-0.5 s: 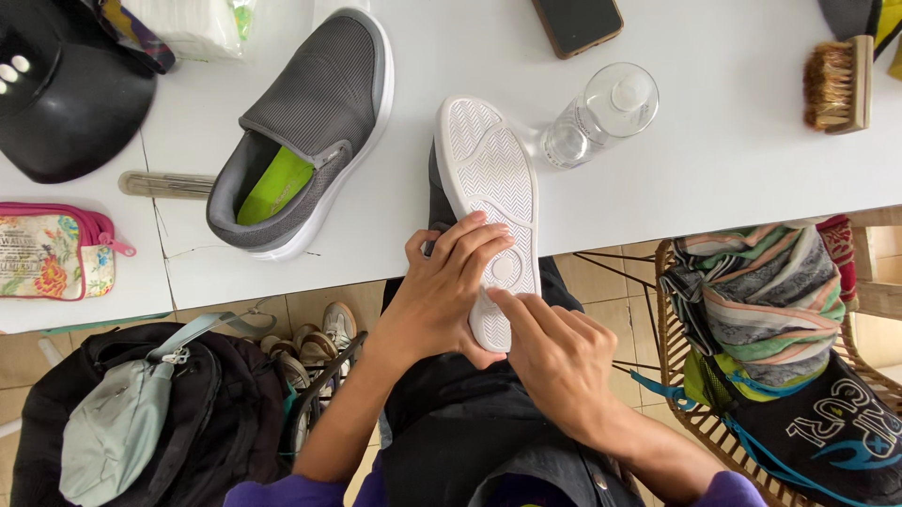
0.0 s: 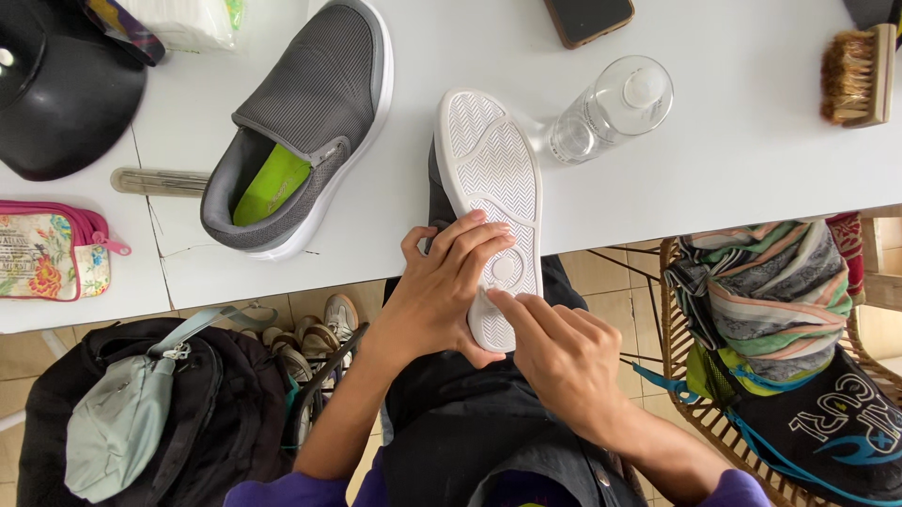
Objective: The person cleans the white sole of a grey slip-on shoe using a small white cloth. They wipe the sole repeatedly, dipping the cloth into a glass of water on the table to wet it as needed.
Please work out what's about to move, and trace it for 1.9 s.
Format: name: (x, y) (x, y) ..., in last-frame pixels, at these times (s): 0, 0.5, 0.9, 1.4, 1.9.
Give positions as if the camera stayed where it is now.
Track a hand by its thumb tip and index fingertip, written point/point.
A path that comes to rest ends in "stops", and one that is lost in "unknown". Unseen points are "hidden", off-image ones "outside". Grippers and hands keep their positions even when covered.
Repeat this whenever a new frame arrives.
small white cloth: (488, 292) (504, 299) (515, 297) stops
right hand: (543, 305)/(495, 297) (576, 312)/(513, 302) (570, 305)/(524, 300) (562, 298)/(525, 298) (543, 300)/(522, 300)

